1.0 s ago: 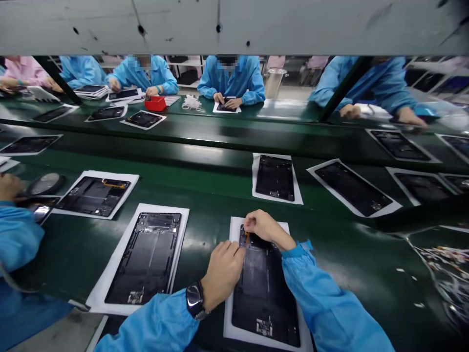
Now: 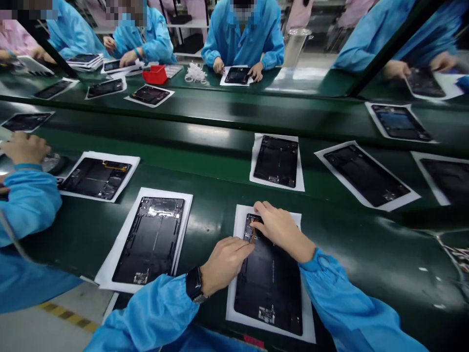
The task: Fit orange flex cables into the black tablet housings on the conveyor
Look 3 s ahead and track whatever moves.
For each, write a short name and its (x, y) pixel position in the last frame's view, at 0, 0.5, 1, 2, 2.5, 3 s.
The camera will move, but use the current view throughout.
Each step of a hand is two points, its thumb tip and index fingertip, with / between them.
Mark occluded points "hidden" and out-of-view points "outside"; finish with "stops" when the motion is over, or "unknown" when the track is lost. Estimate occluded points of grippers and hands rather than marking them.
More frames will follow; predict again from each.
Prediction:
left hand: (249, 252)/(255, 249) (250, 255)/(257, 252) (250, 257)/(256, 254) (246, 269)/(255, 259) (243, 268)/(248, 244) (245, 277)/(249, 241)
right hand: (255, 222)/(257, 213) (256, 222)/(263, 212) (255, 220)/(263, 213) (271, 251)/(280, 261) (260, 262)/(250, 261) (254, 263)/(250, 260)

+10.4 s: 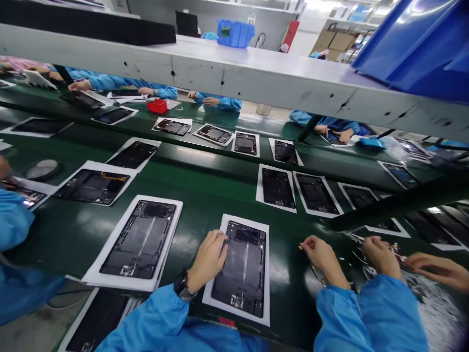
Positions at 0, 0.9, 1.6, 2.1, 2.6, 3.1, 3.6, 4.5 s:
orange flex cable: (312, 269) (241, 239) (233, 232) stops
left hand: (224, 244)/(230, 240) (236, 251)/(239, 241) (230, 243)/(230, 246) (229, 246)/(232, 247) (229, 252)/(233, 250) (228, 254)/(231, 252) (228, 253)/(231, 252) (226, 260)/(231, 253)
right hand: (302, 244)/(303, 246) (244, 230)/(245, 232) (233, 225)/(232, 223) (233, 229)/(235, 222) (234, 228)/(237, 220) (234, 228)/(237, 220) (233, 228)/(237, 220) (249, 245)/(249, 248)

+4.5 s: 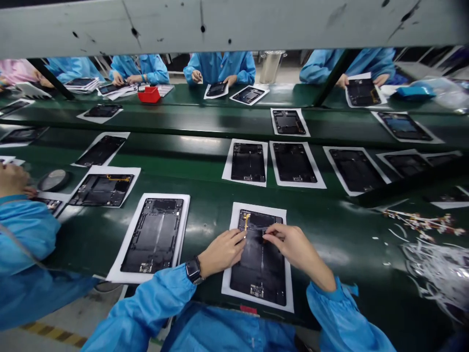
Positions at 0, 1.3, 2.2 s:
left hand: (242, 251)/(246, 243) (236, 255)/(242, 231) (239, 262)/(238, 232)
right hand: (264, 234)/(265, 237) (243, 244)/(242, 248) (242, 243)/(242, 247)

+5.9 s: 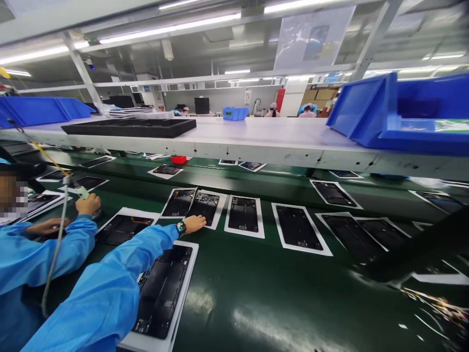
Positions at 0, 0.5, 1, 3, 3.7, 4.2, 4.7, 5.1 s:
black tablet housing on white sheet: (205, 207) (219, 220) (270, 319) (268, 304) stops
orange flex cable: hidden outside outside hidden hidden (339, 316) (272, 281) (254, 268)
left hand: (201, 226)/(203, 226) (217, 241)/(219, 241) (275, 321)/(269, 315) (142, 286)/(143, 287) unknown

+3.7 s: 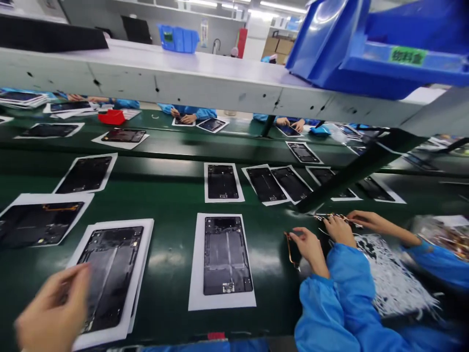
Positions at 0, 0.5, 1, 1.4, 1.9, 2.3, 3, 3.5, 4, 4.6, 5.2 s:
orange flex cable: hidden (277, 248) (225, 239) (211, 230) stops

